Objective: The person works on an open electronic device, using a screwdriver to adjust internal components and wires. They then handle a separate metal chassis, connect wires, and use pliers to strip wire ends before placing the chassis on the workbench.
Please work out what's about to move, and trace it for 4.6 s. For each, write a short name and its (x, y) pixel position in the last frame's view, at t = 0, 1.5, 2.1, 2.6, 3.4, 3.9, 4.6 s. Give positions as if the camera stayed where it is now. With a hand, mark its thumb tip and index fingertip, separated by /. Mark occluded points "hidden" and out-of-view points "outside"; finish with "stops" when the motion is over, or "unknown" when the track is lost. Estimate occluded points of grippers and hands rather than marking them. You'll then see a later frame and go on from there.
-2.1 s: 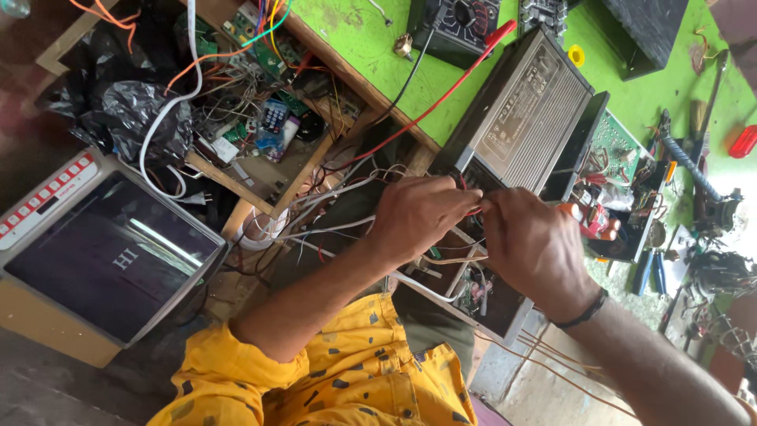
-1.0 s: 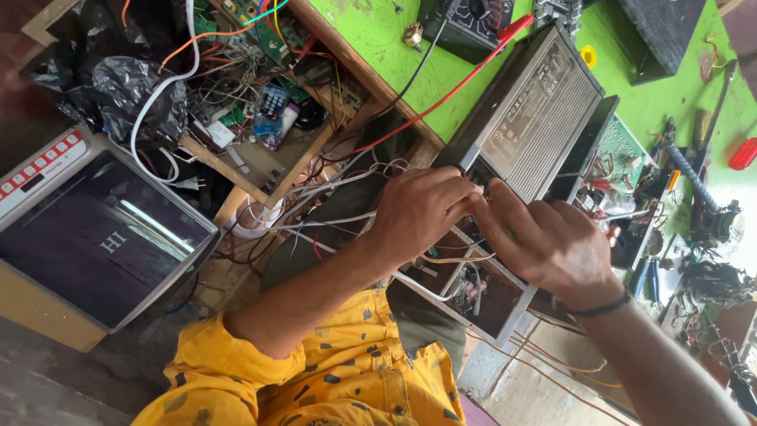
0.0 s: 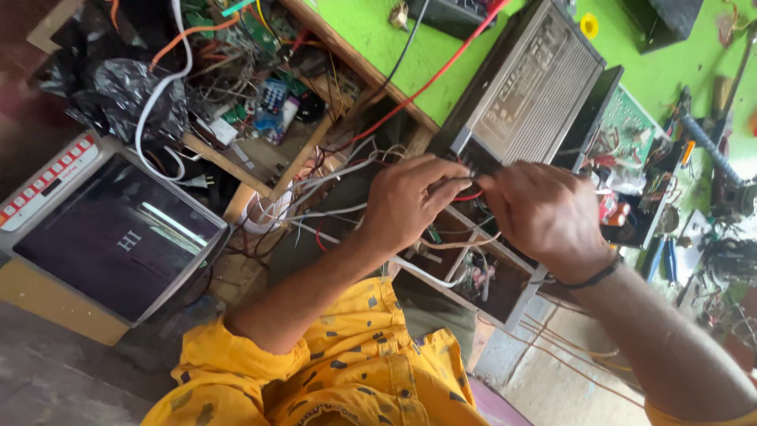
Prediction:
green-handled screwdriver: hidden (555, 170) (544, 161) (532, 152) (532, 149) hidden hidden
white power cable: (337, 173) (339, 182) (337, 179) (335, 179) (334, 178) (349, 174) (357, 170)
left hand: (463, 186)/(462, 173) (435, 171)/(425, 186) (430, 170)/(421, 183) (432, 170)/(423, 184) (436, 168)/(427, 182) (449, 189)/(445, 179) (465, 188)/(465, 176)
right hand: (483, 181)/(504, 184) (532, 167)/(581, 153) (519, 154)/(566, 143) (506, 148)/(550, 134) (509, 149)/(552, 132) (505, 199)/(511, 183) (495, 172)/(491, 167)

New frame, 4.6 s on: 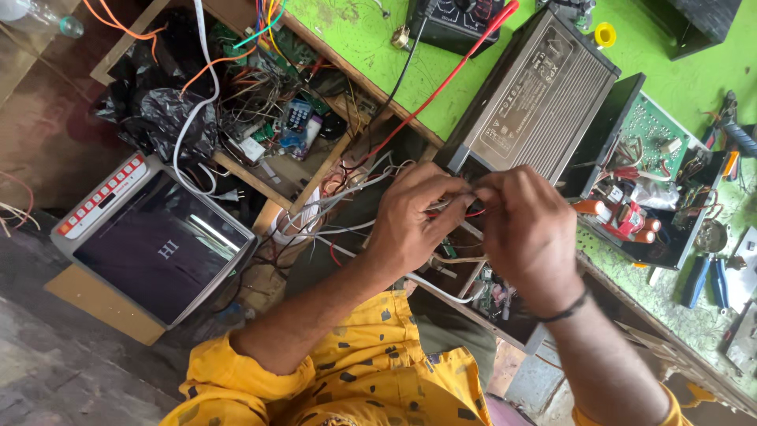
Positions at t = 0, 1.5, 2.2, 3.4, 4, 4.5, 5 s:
green-handled screwdriver: hidden hidden hidden hidden (517, 265) (513, 260) (566, 290)
white power cable: (361, 185) (359, 187) (355, 189) (404, 198) (337, 187) (346, 177) (349, 180)
left hand: (466, 202)/(465, 190) (466, 219)/(456, 192) (452, 197)/(448, 194) (394, 240)/(389, 228) (429, 182)/(426, 171) (439, 190)/(452, 172) (436, 187)/(435, 177)
right hand: (495, 186)/(489, 181) (489, 206)/(479, 194) (481, 185)/(485, 184) (415, 308)/(419, 283) (485, 224)/(500, 231) (481, 211)/(502, 219) (524, 236)/(550, 251)

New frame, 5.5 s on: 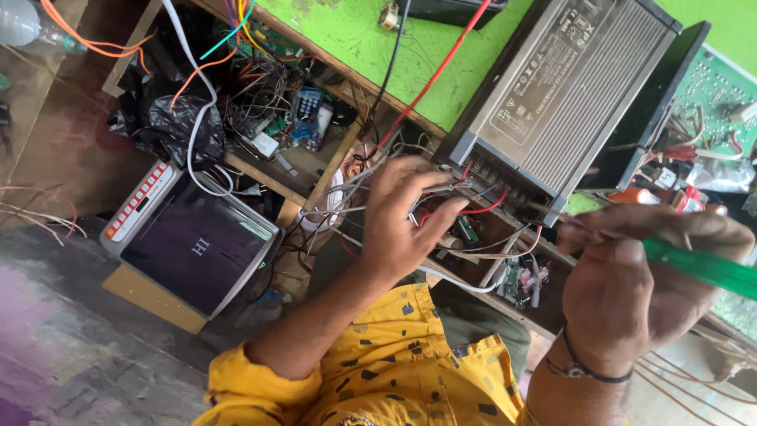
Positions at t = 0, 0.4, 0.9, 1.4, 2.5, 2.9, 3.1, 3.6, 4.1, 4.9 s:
green-handled screwdriver: (674, 258) (594, 174) (540, 154) (541, 147) (501, 148) (512, 150) (511, 152) (513, 151) (511, 161) (533, 158)
left hand: (458, 206)/(442, 179) (453, 181)/(449, 181) (453, 182)/(441, 185) (452, 180)/(439, 186) (456, 178)/(448, 183) (455, 179)/(444, 185) (457, 180)/(445, 184) (454, 181)/(449, 177) (454, 176)/(446, 178) (462, 173)/(447, 172)
right hand: (622, 242)/(676, 225) (554, 173)/(711, 146) (503, 165)/(599, 137) (499, 161)/(592, 124) (513, 159)/(523, 123) (524, 148)/(540, 133) (523, 142)/(535, 126) (530, 147)/(532, 125) (529, 158)/(533, 138) (546, 165)/(579, 151)

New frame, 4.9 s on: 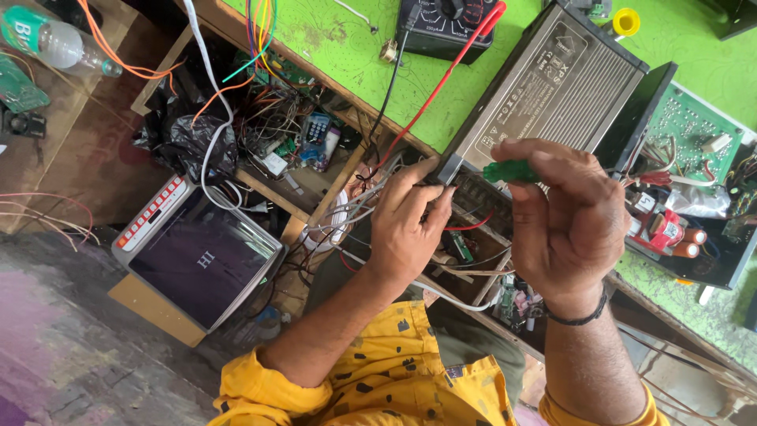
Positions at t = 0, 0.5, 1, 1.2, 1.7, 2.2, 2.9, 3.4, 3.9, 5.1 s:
grey metal power supply: (550, 97) (550, 97) (550, 97) (550, 97) (550, 97) (550, 97) (550, 97) (550, 97) (550, 97) (487, 66)
green-handled screwdriver: (506, 172) (502, 156) (505, 159) (503, 156) (502, 159) (511, 168) (480, 159) (495, 172) (499, 180) outside
white power cable: (355, 199) (358, 196) (361, 196) (361, 196) (361, 198) (358, 199) (357, 199) (351, 212) (415, 196) hidden
left hand: (452, 190)/(438, 189) (453, 189)/(442, 184) (452, 187)/(441, 183) (452, 188)/(442, 184) (452, 186)/(440, 185) (451, 188)/(440, 186) (452, 188)/(438, 186) (445, 196)/(435, 188) (454, 210)/(421, 160) (465, 247)/(403, 38)
right hand: (518, 179)/(544, 165) (525, 159)/(540, 149) (486, 165)/(542, 161) (510, 150)/(545, 165) (493, 166)/(548, 170) (479, 167)/(540, 165) (479, 167)/(475, 130) (502, 160)/(512, 129) (513, 181)/(516, 151) (736, 285)/(751, 281)

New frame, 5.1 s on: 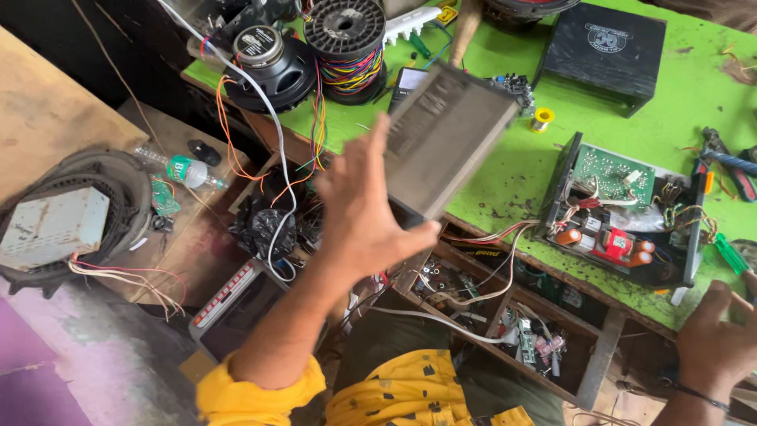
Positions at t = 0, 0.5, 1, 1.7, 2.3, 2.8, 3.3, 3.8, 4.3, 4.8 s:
grey metal power supply: (440, 140) (355, 31) hidden hidden hidden hidden hidden hidden hidden hidden
red wire: (454, 245) (454, 245) (454, 245) (314, 120) (336, 180) (371, 163) (375, 165) (326, 175) (355, 166) (349, 179)
thin blue wire: hidden hidden hidden hidden (328, 211) (372, 188) (374, 165) (329, 171) (357, 166) (350, 185)
red and beige amplifier wires: (503, 234) (503, 234) (503, 234) (503, 234) (498, 237) (486, 227) (493, 230) (472, 230) (488, 223) (496, 225)
left hand: (431, 230)/(373, 117) (359, 67)/outside (321, 29)/(311, 39) (330, 136)/(325, 141) (335, 237)/(347, 241) (371, 212)/(379, 241) (375, 221)/(367, 254) (342, 197)/(364, 203) (373, 194)/(393, 205) (405, 237)/(410, 230)
right hand: (718, 295)/(729, 290) (724, 292)/(754, 281) (723, 312)/(733, 311) (562, 296)/(574, 284) (435, 256)/(432, 246) (475, 287)/(461, 276) (405, 197)/(387, 192) (385, 255)/(385, 249) (419, 242)/(418, 236) (416, 233)/(418, 227)

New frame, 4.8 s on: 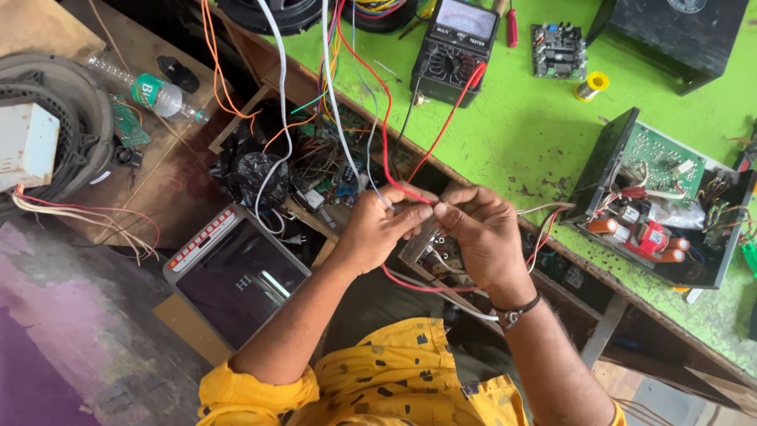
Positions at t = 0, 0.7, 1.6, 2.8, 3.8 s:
thin blue wire: (371, 142) (373, 150) (337, 155) (403, 200) (390, 177)
red and beige amplifier wires: (538, 209) (533, 209) (522, 209) (522, 209) (535, 205)
left hand: (430, 211)/(436, 202) (433, 223)/(437, 222) (363, 209)/(360, 210) (415, 242)/(423, 265) (433, 219)/(443, 211)
right hand: (443, 208)/(446, 201) (450, 228)/(442, 216) (423, 263)/(422, 261) (470, 244)/(468, 215) (467, 224)/(472, 221)

